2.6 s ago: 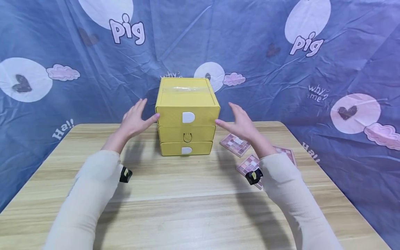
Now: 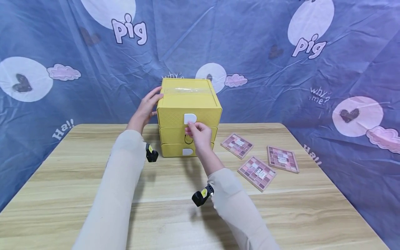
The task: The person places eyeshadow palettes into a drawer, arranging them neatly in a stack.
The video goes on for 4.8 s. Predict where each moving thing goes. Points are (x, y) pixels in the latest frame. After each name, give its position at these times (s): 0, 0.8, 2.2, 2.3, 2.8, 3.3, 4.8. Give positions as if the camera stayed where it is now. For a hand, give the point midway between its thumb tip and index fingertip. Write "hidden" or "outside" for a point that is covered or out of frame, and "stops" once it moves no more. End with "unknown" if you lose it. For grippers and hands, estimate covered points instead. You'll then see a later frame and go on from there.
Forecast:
yellow plastic drawer with white handle: (189, 117) (191, 121) (192, 133) (193, 134) (193, 137) (194, 140) (194, 143)
right hand: (191, 124) (194, 132) (199, 155) (199, 156) (200, 164) (200, 172) (208, 185)

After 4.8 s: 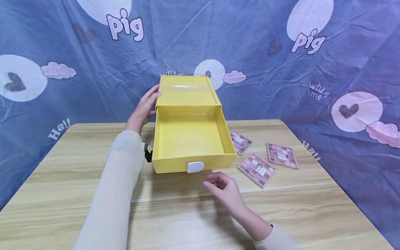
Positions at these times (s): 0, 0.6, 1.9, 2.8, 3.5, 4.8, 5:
pink eyeshadow palette: (257, 170) (257, 170) (255, 168) (256, 168) (260, 150) (232, 108) (214, 112)
right hand: (209, 183) (235, 172) (267, 174) (268, 172) (276, 153) (251, 109) (232, 111)

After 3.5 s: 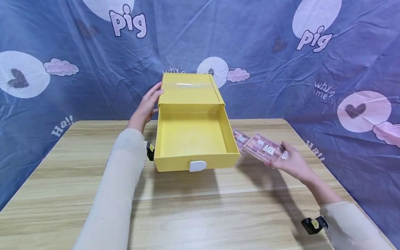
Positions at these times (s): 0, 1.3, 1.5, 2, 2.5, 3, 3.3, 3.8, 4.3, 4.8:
pink eyeshadow palette: (264, 149) (236, 107) (218, 111) (189, 125) (180, 138) (179, 141) stops
right hand: (280, 153) (255, 108) (236, 110) (205, 123) (196, 133) (194, 137) (195, 139) (193, 141) (194, 137) (210, 110)

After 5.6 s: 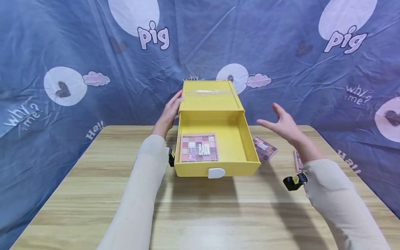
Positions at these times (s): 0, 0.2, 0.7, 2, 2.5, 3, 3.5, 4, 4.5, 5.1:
pink eyeshadow palette: (263, 149) (263, 149) (263, 149) (261, 150) (261, 150) (265, 141) (271, 128) (275, 115) (269, 106) (238, 109)
right hand: (273, 111) (273, 119) (270, 138) (272, 157) (274, 155) (280, 145) (288, 134) (295, 119) (290, 108) (261, 109)

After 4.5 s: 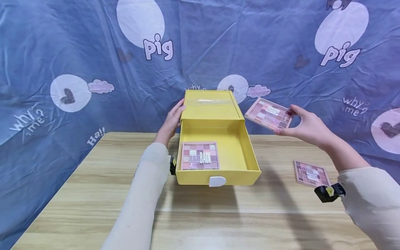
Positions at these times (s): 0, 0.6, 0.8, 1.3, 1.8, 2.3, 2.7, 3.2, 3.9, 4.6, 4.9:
pink eyeshadow palette: (269, 115) (241, 116) (230, 120) (211, 136) (204, 149) (200, 153) stops
right hand: (289, 117) (261, 117) (250, 121) (231, 136) (221, 147) (217, 150) (217, 152) (217, 153) (223, 134) (270, 108) (295, 110)

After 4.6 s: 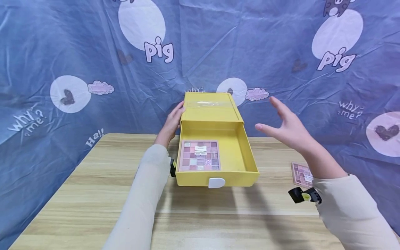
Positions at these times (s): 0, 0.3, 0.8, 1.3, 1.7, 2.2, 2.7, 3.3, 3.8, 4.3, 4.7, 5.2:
pink eyeshadow palette: (304, 175) (304, 175) (304, 175) (304, 175) (304, 175) (304, 175) (312, 176) (310, 176) (302, 169) (295, 157) (291, 140) (278, 121)
right hand: (269, 111) (293, 113) (306, 135) (314, 158) (318, 173) (318, 183) (319, 186) (317, 185) (311, 179) (305, 168) (304, 150) (294, 135)

